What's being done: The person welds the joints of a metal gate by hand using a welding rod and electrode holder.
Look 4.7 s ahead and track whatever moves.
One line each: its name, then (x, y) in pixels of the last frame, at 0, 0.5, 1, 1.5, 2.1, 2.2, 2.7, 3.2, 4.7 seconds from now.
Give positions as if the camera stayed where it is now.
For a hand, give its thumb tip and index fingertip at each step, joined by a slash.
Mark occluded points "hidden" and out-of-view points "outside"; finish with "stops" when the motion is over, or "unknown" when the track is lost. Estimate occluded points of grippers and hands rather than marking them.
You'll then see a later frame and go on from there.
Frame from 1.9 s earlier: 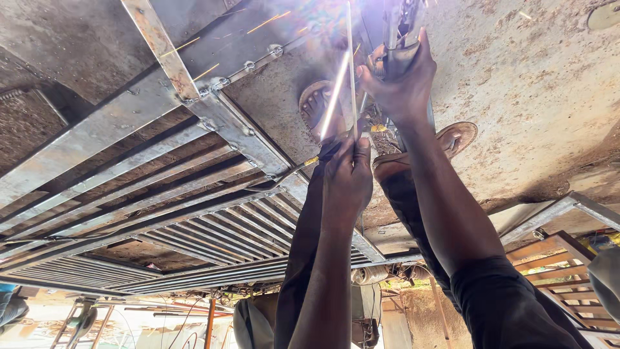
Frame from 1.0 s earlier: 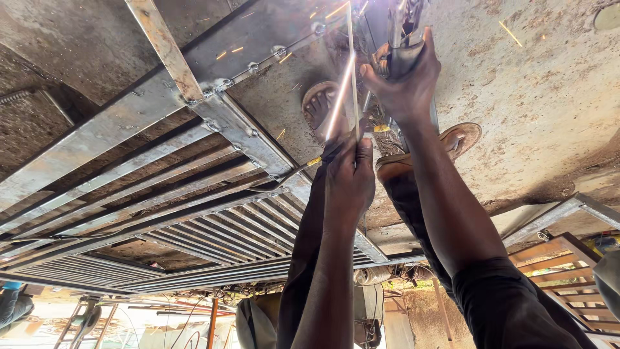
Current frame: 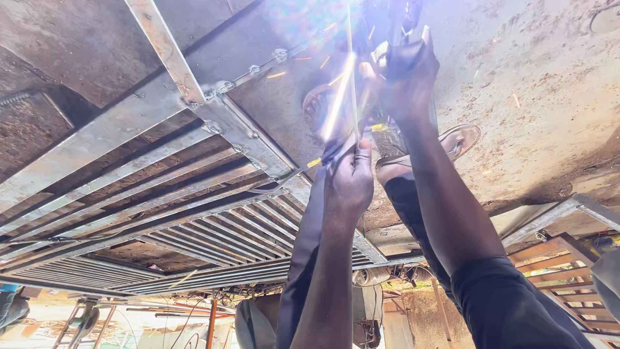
metal electrode holder with cable: (403, 45) (405, 43) (409, 42) (402, 42) (409, 39) (406, 41) (419, 48) (493, 82) (576, 28)
thin welding rod: (353, 89) (352, 90) (350, 91) (349, 91) (349, 90) (348, 91) (347, 94) (326, 94) hidden
left hand: (365, 138)/(365, 139) (362, 141)/(359, 127) (361, 141)/(358, 128) (361, 139)/(356, 138) (361, 141)/(359, 132) (360, 138)/(356, 124) (360, 139)/(357, 129) (356, 124)/(351, 117) unknown
right hand: (367, 65)/(421, 29) (366, 57)/(398, 26) (376, 52)/(403, 17) (369, 58)/(406, 16) (376, 54)/(406, 19) (374, 50)/(401, 16) (374, 56)/(406, 28) (451, 95)/(477, 79) (542, 38)/(562, 24)

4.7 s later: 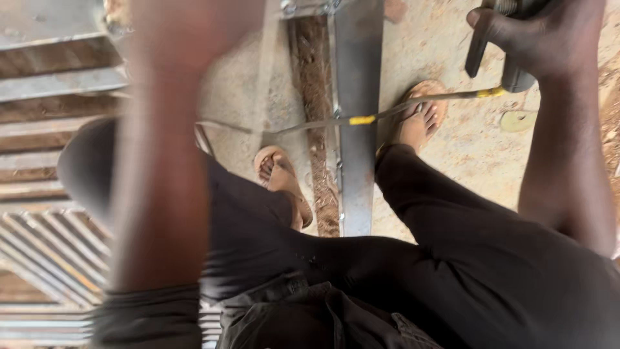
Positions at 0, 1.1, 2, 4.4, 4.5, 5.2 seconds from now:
metal electrode holder with cable: (518, 19) outside outside outside outside outside
thin welding rod: hidden (245, 26) outside stops
right hand: (491, 28)/(508, 14) (458, 21)/outside (436, 26)/outside outside outside outside

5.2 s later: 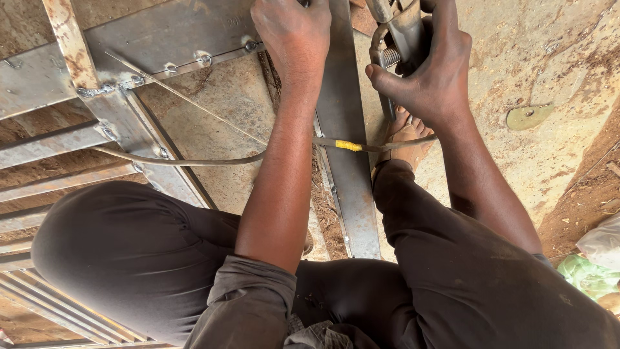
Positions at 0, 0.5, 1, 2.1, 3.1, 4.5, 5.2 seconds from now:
metal electrode holder with cable: (407, 39) (400, 35) (397, 38) (395, 38) (394, 38) (487, 26) (503, 49)
thin welding rod: (186, 97) (186, 97) (186, 97) (186, 97) (186, 97) (264, 68) (326, 86)
left hand: outside/(305, 9) outside/(299, 3) outside (302, 2)/outside outside (273, 80)/(283, 90) (318, 67)/(334, 75)
right hand: (366, 60)/outside (371, 67)/(409, 2) (369, 65)/(408, 3) (367, 66)/(410, 10) (369, 67)/(407, 13) (443, 47)/(507, 2) (463, 64)/(530, 27)

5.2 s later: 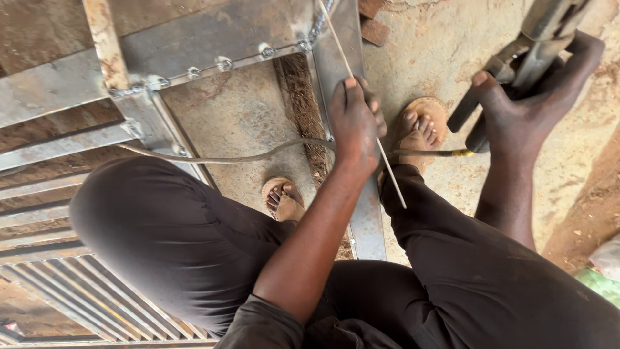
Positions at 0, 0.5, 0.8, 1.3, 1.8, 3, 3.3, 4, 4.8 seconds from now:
metal electrode holder with cable: (528, 66) (550, 67) (534, 63) (550, 58) (556, 71) (567, 73) (565, 74) (565, 71) (426, 40)
thin welding rod: (360, 97) (339, 89) (355, 87) (350, 75) (348, 66) (316, 48) (340, 46) (254, 35) (272, 47)
left hand: (353, 80)/(368, 87) (343, 80)/(345, 84) (359, 76)/(363, 82) (355, 84)/(349, 71) (354, 69)/(354, 63) (313, 55)/(313, 40) (337, 62)/(341, 56) (249, 35)/(248, 22) (275, 50)/(280, 48)
right hand: (489, 80)/(554, 46) (506, 84)/(589, 50) (490, 82)/(569, 46) (517, 74)/(566, 46) (529, 68)/(565, 59) (541, 69)/(581, 60) (538, 70)/(573, 62) (538, 65)/(572, 58) (403, 64)/(432, 9)

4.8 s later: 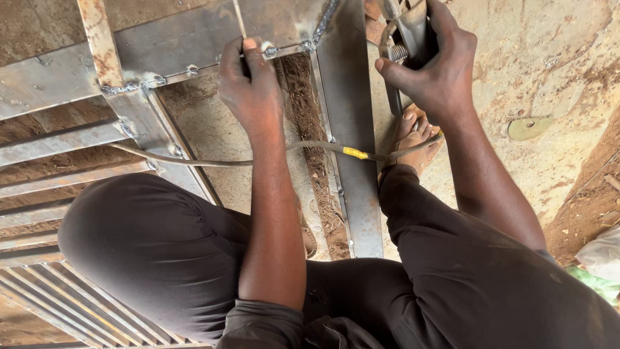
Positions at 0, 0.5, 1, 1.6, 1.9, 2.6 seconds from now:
metal electrode holder with cable: (409, 37) (415, 35) (416, 32) (408, 35) (406, 30) (429, 40)
thin welding rod: (246, 44) (244, 37) (240, 42) (237, 41) (233, 39) (228, 53)
left hand: (251, 45)/(257, 43) (246, 37)/(261, 41) (245, 44)/(251, 41) (241, 45)/(252, 46) (237, 43)/(248, 42) (231, 53)/(244, 52)
right hand: (386, 62)/(415, 5) (391, 60)/(415, 13) (394, 58)/outside (383, 60)/(403, 21) (385, 55)/outside (404, 59)/(428, 9)

